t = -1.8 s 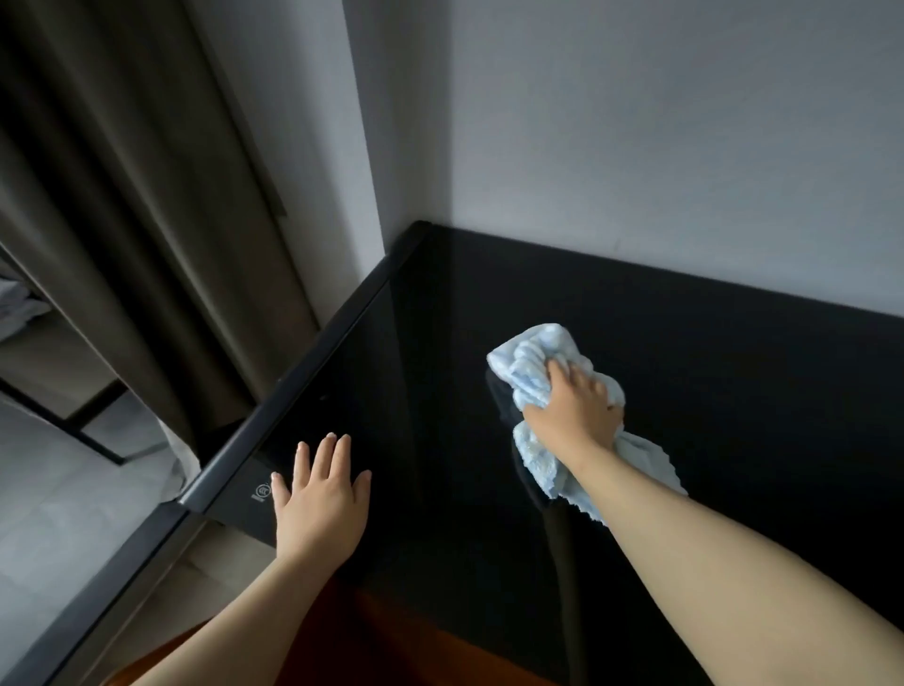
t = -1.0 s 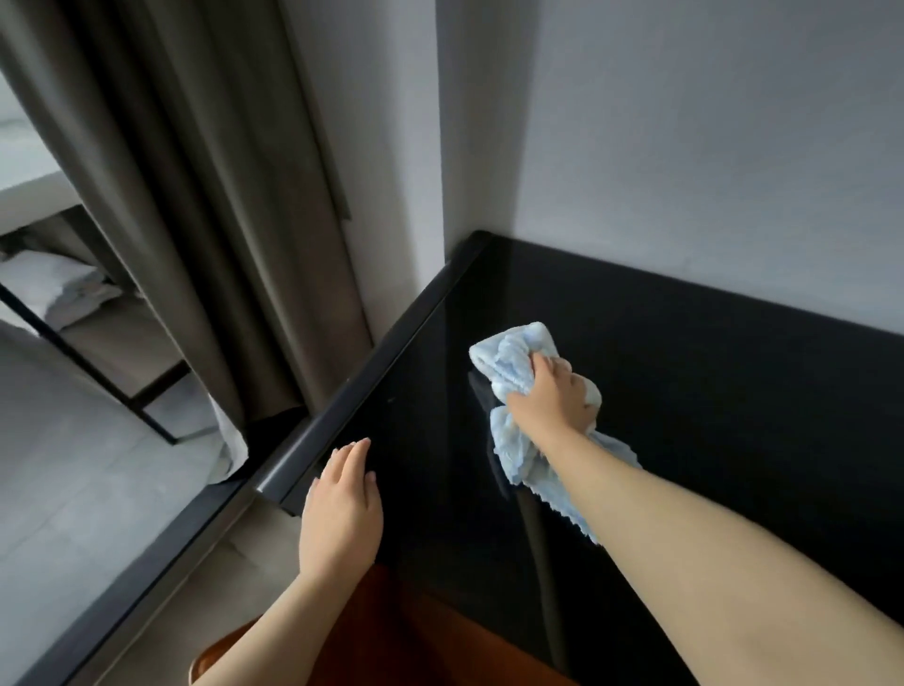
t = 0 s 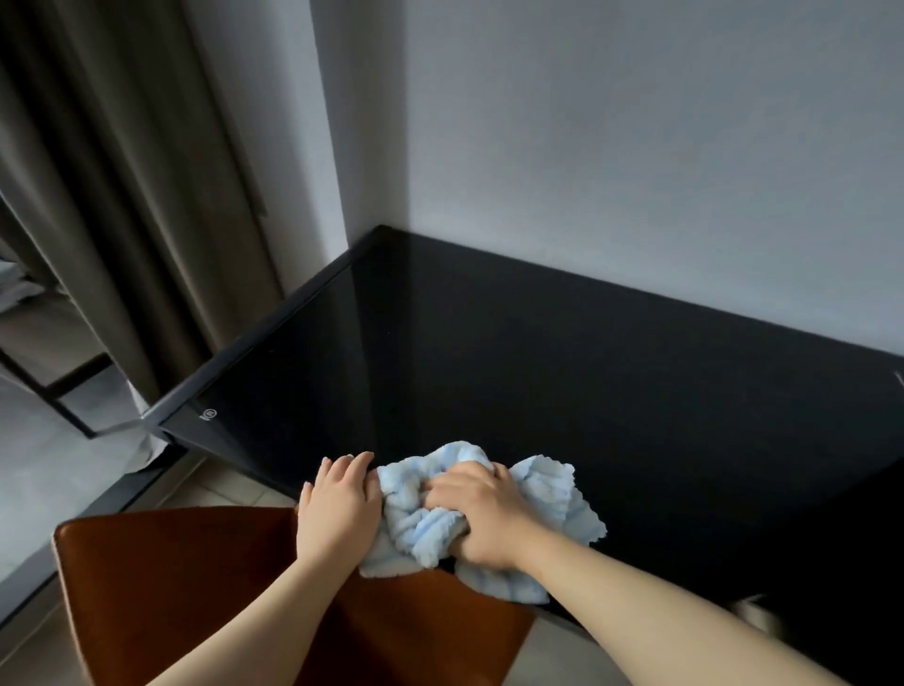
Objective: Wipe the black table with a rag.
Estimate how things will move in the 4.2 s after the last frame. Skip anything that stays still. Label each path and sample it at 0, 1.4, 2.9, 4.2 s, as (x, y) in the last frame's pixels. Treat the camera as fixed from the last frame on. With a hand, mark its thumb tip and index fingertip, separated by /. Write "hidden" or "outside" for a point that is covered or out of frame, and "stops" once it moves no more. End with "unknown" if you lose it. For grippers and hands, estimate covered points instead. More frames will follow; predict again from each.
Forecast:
light blue rag: (459, 512) outside outside outside
left hand: (368, 465)/(367, 444) outside outside outside
right hand: (439, 527)/(431, 523) outside outside outside

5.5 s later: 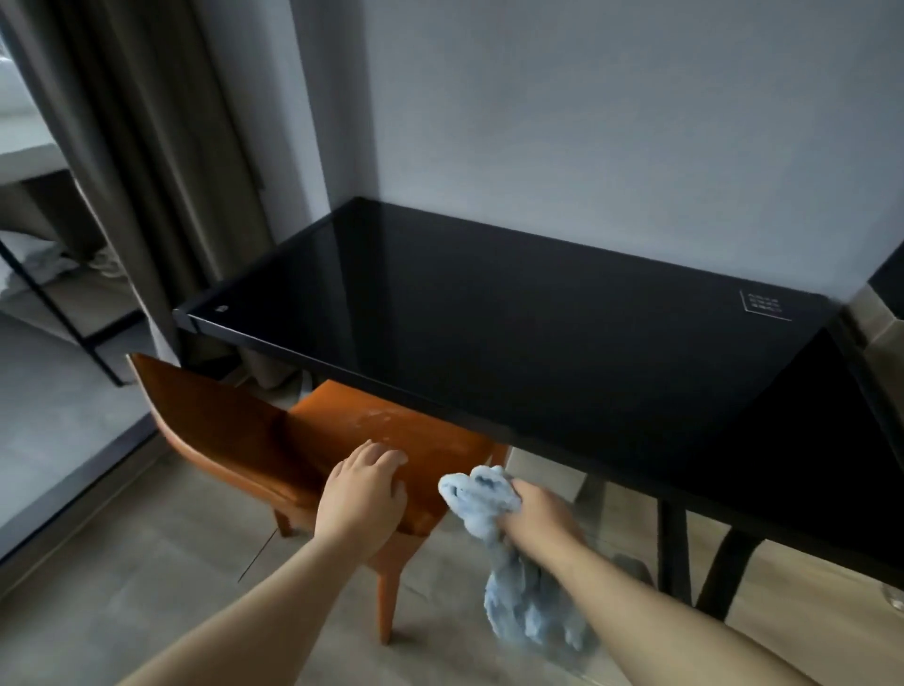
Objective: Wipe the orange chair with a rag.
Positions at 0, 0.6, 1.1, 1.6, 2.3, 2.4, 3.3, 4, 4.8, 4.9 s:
light blue rag: (511, 559) (380, 483) (314, 469) (275, 465) (315, 471) (312, 469) (275, 604) outside outside outside
orange chair: (318, 446) (318, 446) (318, 446) (315, 445) (335, 444) (331, 439) (308, 506) (267, 584) stops
left hand: (398, 468)/(407, 441) (266, 458)/(262, 441) (236, 448)/(235, 449) (199, 464)/(217, 438) (203, 447)/(216, 438) (203, 446)/(214, 438) (118, 594)/(131, 585) outside outside/(167, 649) (171, 677)/(231, 637)
right hand: (494, 491)/(496, 499) (379, 452)/(387, 428) (308, 440)/(315, 404) (277, 447)/(267, 422) (248, 478)/(260, 454) (248, 474)/(255, 457) (196, 623)/(203, 600) outside outside outside

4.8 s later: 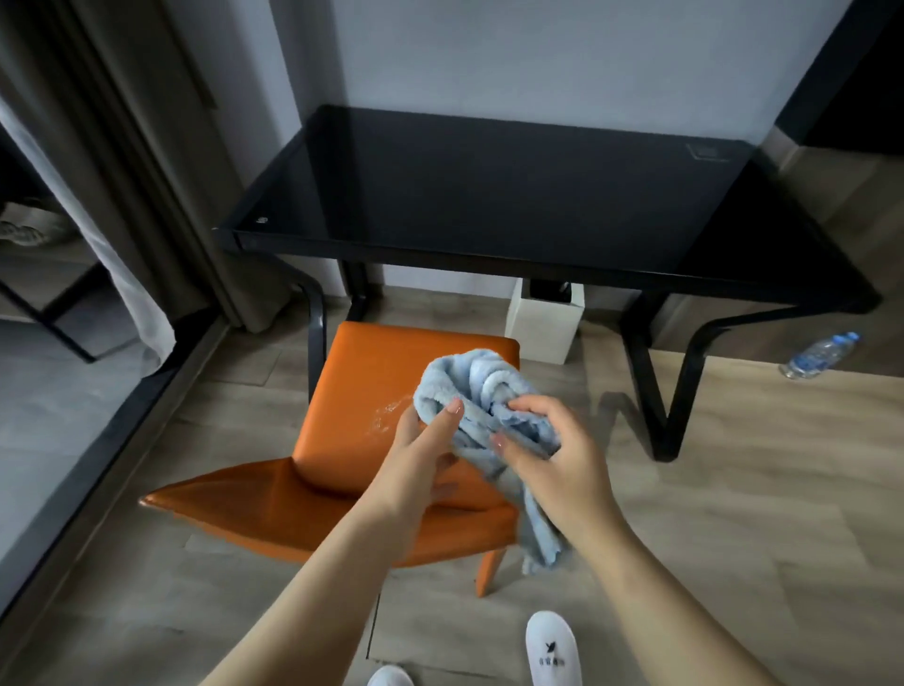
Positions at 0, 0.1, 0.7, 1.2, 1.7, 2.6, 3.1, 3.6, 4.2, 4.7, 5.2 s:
light blue rag: (483, 417) (520, 438) (698, 394) (673, 344) (581, 324) (469, 349) (380, 311) (332, 358) (348, 328) (314, 376) (296, 418)
left hand: (469, 396)/(455, 388) (502, 369)/(495, 371) (626, 348)/(609, 343) (655, 294)/(658, 321) (557, 281)/(542, 293) (426, 424)/(396, 435) (371, 443)/(328, 463) (364, 441)/(331, 465) (361, 456)/(325, 472) (358, 477)/(332, 491) (342, 496)/(344, 501)
right hand: (485, 437)/(501, 412) (523, 416)/(541, 396) (753, 365)/(745, 357) (684, 309)/(672, 308) (576, 296)/(555, 322) (454, 346)/(447, 327) (377, 314)/(374, 293) (337, 356)/(321, 357) (351, 334)/(341, 328) (316, 387)/(289, 370) (319, 440)/(297, 446)

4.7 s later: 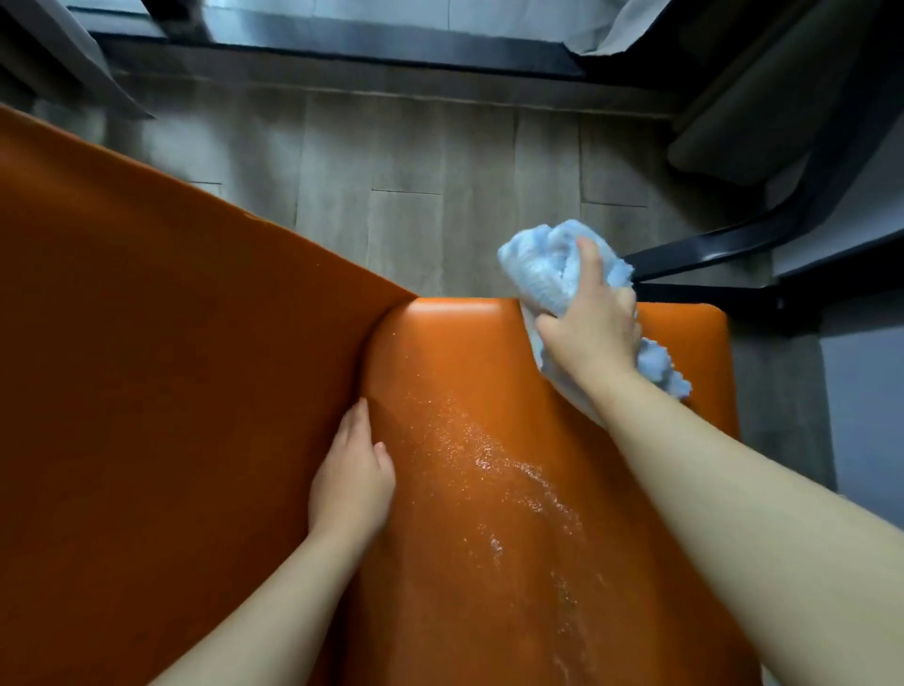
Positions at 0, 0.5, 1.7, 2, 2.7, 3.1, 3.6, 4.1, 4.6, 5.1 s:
light blue rag: (568, 297) (465, 291) (490, 306) (502, 397) (678, 365) (612, 384) (532, 443) (515, 452) (477, 462) (480, 504)
left hand: (376, 431)/(357, 385) (334, 414)/(346, 408) (377, 445)/(360, 389) (385, 403)/(383, 341) (476, 426)/(444, 352) (428, 427)/(436, 365) (403, 461)/(422, 398) (370, 457)/(357, 412) (351, 467)/(351, 430) (308, 525)/(324, 480)
right hand: (543, 307)/(572, 243) (427, 348)/(416, 308) (469, 354)/(443, 327) (499, 428)/(485, 392) (668, 345)/(682, 334) (601, 368)/(619, 337) (501, 443)/(498, 392) (490, 457)/(475, 422) (451, 477)/(447, 437) (443, 503)/(442, 475)

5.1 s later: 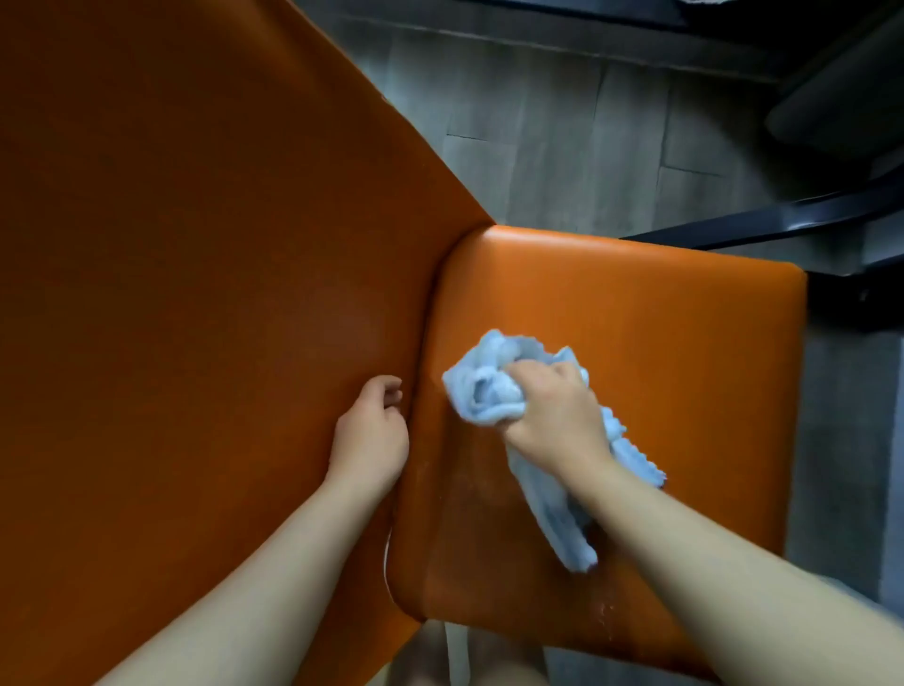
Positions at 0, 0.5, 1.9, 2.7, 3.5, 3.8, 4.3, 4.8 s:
light blue rag: (534, 413) (495, 443) (597, 437) (672, 403) (724, 312) (522, 358) (543, 452) (585, 471)
left hand: (381, 406)/(396, 374) (379, 410)/(386, 376) (461, 399)/(464, 345) (497, 427)/(498, 366) (457, 373)/(459, 314) (416, 358)/(410, 298) (428, 371)/(448, 317) (486, 367)/(496, 306)
right hand: (501, 407)/(502, 384) (459, 486)/(438, 459) (575, 465)/(542, 431) (637, 415)/(627, 363) (712, 285)/(740, 250) (467, 376)/(447, 332) (540, 518)/(506, 472) (582, 516)/(564, 491)

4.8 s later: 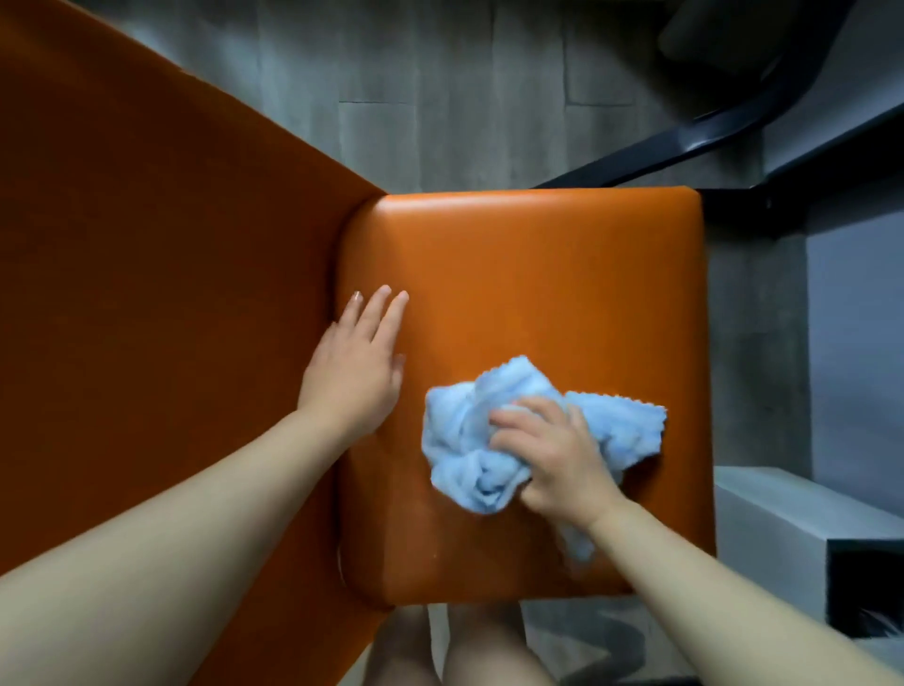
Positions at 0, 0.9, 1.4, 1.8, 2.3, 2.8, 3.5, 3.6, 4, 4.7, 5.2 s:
light blue rag: (516, 431) (603, 456) (585, 477) (590, 571) (540, 535) (520, 492) (549, 410) (609, 355) (563, 368) (527, 294) (430, 315)
left hand: (400, 348)/(397, 282) (477, 418)/(475, 360) (461, 458)/(464, 402) (398, 538)/(396, 474) (375, 528)/(343, 479) (363, 510)/(336, 470) (340, 481)/(326, 446) (349, 450)/(327, 409) (345, 421)/(336, 390) (333, 429)/(331, 392) (299, 467)/(298, 419)
right hand: (519, 476)/(497, 456) (595, 458)/(592, 447) (579, 507)/(586, 465) (563, 612)/(575, 563) (533, 578)/(543, 523) (512, 517)/(510, 444) (545, 427)/(548, 370) (577, 355)/(602, 295) (552, 370)/(571, 328) (505, 293)/(519, 225) (407, 326)/(384, 268)

